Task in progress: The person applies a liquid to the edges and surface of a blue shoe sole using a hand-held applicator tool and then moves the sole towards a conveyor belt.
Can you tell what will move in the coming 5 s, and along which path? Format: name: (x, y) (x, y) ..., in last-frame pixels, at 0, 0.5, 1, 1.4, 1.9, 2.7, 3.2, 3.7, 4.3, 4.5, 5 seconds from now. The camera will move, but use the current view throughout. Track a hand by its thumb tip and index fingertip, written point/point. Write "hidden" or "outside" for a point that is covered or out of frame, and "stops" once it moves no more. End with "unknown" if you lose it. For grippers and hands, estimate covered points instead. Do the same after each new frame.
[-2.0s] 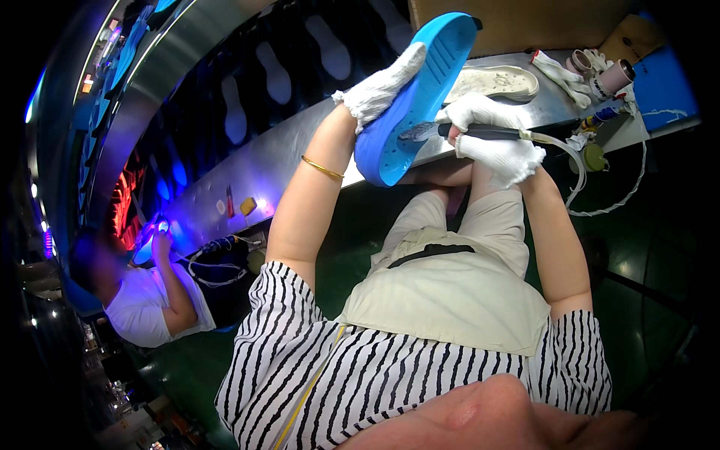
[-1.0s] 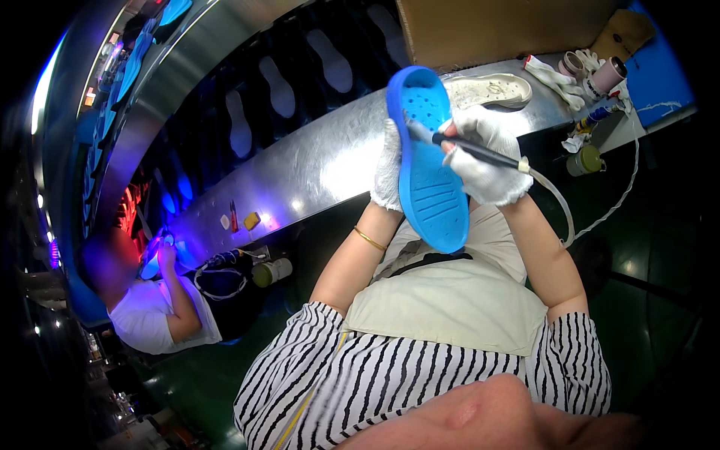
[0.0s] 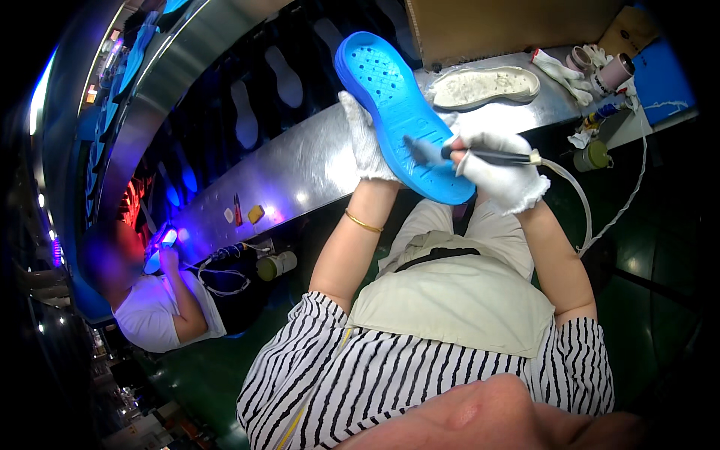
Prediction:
blue shoe sole: (403, 118) (404, 84) (394, 77) (401, 72) (430, 72) (454, 121) (424, 82) (415, 96) (411, 114) (416, 104) outside
black applicator brush with hose: (472, 155) (476, 164) (464, 175) (464, 176) (460, 163) (490, 140) (471, 165) (448, 187) (472, 138) (473, 134) (560, 142)
left hand: (337, 99)/(402, 78) (349, 104)/(419, 75) (336, 98)/(399, 61) (327, 86)/(403, 59) (365, 65)/(418, 69) (432, 84)/(450, 98) (369, 78)/(434, 77) (370, 105)/(431, 95) (364, 108)/(420, 104) (371, 98)/(426, 95) unknown
right hand: (459, 162)/(456, 153) (463, 172)/(463, 163) (454, 176)/(451, 167) (454, 184)/(452, 174) (451, 174)/(450, 162) (477, 159)/(470, 151) (454, 175)/(454, 164) (438, 187)/(439, 174) (457, 147)/(454, 133) (473, 143)/(466, 132) (547, 151)/(565, 148)

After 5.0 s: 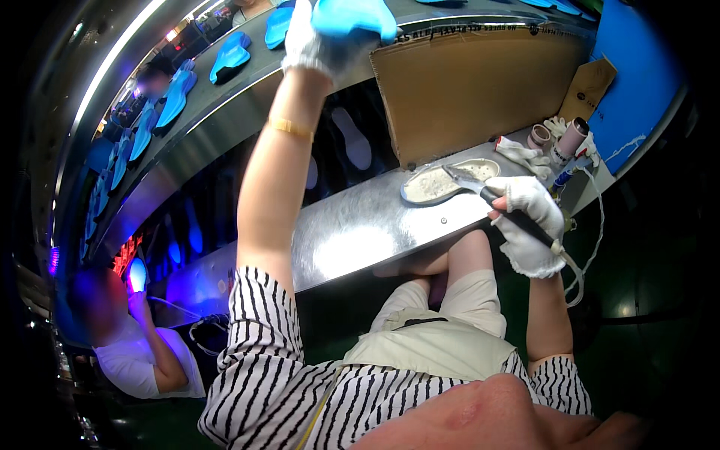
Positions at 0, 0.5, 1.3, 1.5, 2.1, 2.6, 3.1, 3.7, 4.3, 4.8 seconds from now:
blue shoe sole: (353, 17) (326, 22) hidden hidden hidden hidden hidden hidden hidden hidden
blue shoe sole: (278, 26) (273, 28) (305, 259) (359, 300) (412, 273) (409, 272) (420, 281) (363, 233) (304, 215) (342, 191)
black applicator brush with hose: (501, 205) (460, 225) (494, 223) (495, 233) (441, 228) (442, 273) (463, 292) (446, 288) (408, 278) (409, 243)
left hand: outside (285, 39)/(281, 16) (205, 170)/(242, 206) (299, 206)/(341, 227) (351, 246)/(401, 214) (354, 242)/(404, 223) (380, 271)/(426, 260) (324, 248)/(385, 214) (265, 258)/(324, 190) (297, 214)/(364, 167)
right hand: (493, 214)/(502, 207) (456, 231)/(460, 220) (489, 227)/(492, 215) (490, 235)/(494, 222) (421, 236)/(427, 222) (427, 278)/(427, 262) (450, 298)/(451, 288) (429, 301)/(430, 293) (403, 284)/(402, 276) (405, 252)/(403, 242)

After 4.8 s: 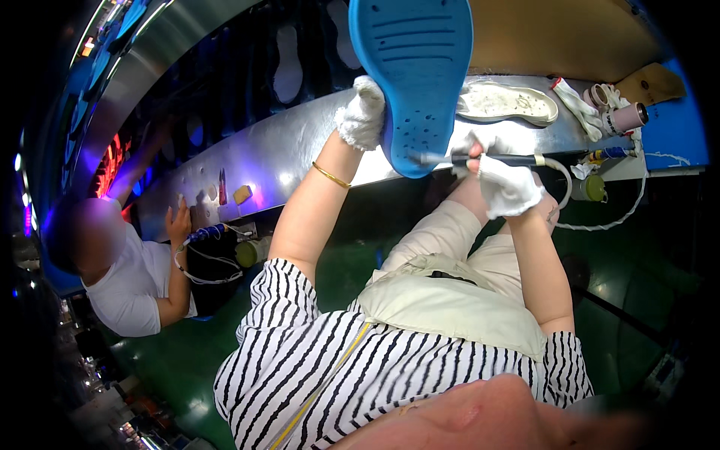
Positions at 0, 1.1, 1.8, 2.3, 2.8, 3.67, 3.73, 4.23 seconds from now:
blue shoe sole: (416, 73) (436, 102) (404, 137) (456, 149) (441, 124) (452, 75) (446, 72) (439, 57)
black applicator brush with hose: (478, 160) (499, 143) (496, 139) (510, 139) (490, 177) (507, 168) (508, 164) (491, 171)
left hand: (358, 89)/(445, 53) (447, 58)/(455, 83) (376, 100)/(425, 107) (418, 104)/(459, 105) (395, 82)/(448, 84) (388, 80)/(466, 74) (386, 80)/(459, 69) (379, 64)/(448, 44)
right hand: (471, 168)/(471, 156) (488, 161)/(489, 150) (485, 139)/(491, 125) (492, 145)/(498, 129) (477, 176)/(478, 160) (493, 172)/(497, 160) (498, 163)/(500, 151) (482, 169)/(485, 161)

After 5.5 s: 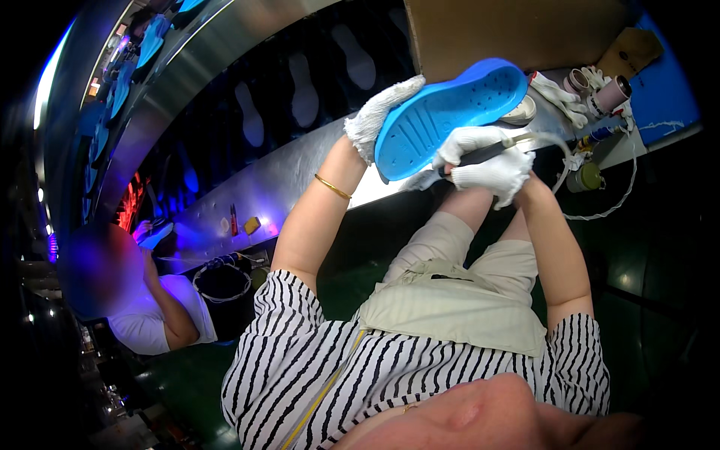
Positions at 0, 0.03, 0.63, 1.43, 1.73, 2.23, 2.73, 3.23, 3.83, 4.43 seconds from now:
blue shoe sole: (448, 115) (448, 116) (447, 129) (416, 100) (422, 107) (417, 104) (436, 113) (430, 129) (423, 122) (416, 137)
black applicator brush with hose: (464, 160) (467, 158) (483, 147) (450, 181) (469, 158) (463, 180) (481, 151) (473, 111) (473, 138) (498, 103)
left hand: (412, 75)/(437, 95) (416, 76)/(439, 96) (428, 86)/(446, 112) (374, 103)/(424, 96) (380, 109)/(421, 102) (378, 107)/(425, 102) (390, 117)/(426, 112) (394, 124)/(442, 120) (379, 121)/(426, 117) (373, 132)/(425, 127)
right hand: (452, 178)/(449, 166) (456, 176)/(452, 164) (475, 160)/(471, 152) (437, 180)/(437, 170) (453, 162)/(452, 153) (447, 181)/(447, 170) (450, 156)/(454, 143) (471, 102)/(466, 89) (470, 128)/(468, 126) (503, 90)/(497, 91)

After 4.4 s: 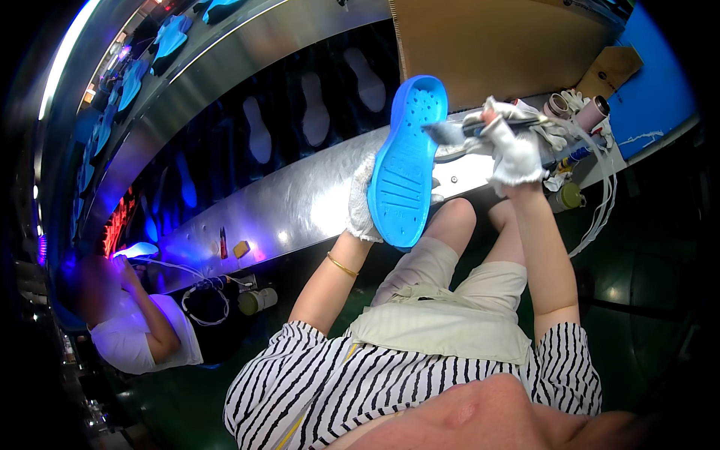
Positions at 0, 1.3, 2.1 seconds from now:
black applicator brush with hose: (481, 127) (443, 168) (489, 147)
left hand: (368, 156)/(415, 152) (373, 152)/(405, 144) (356, 132)/(415, 131)
right hand: (486, 115)/(481, 116) (437, 176)/(438, 164) (502, 143)/(499, 133)

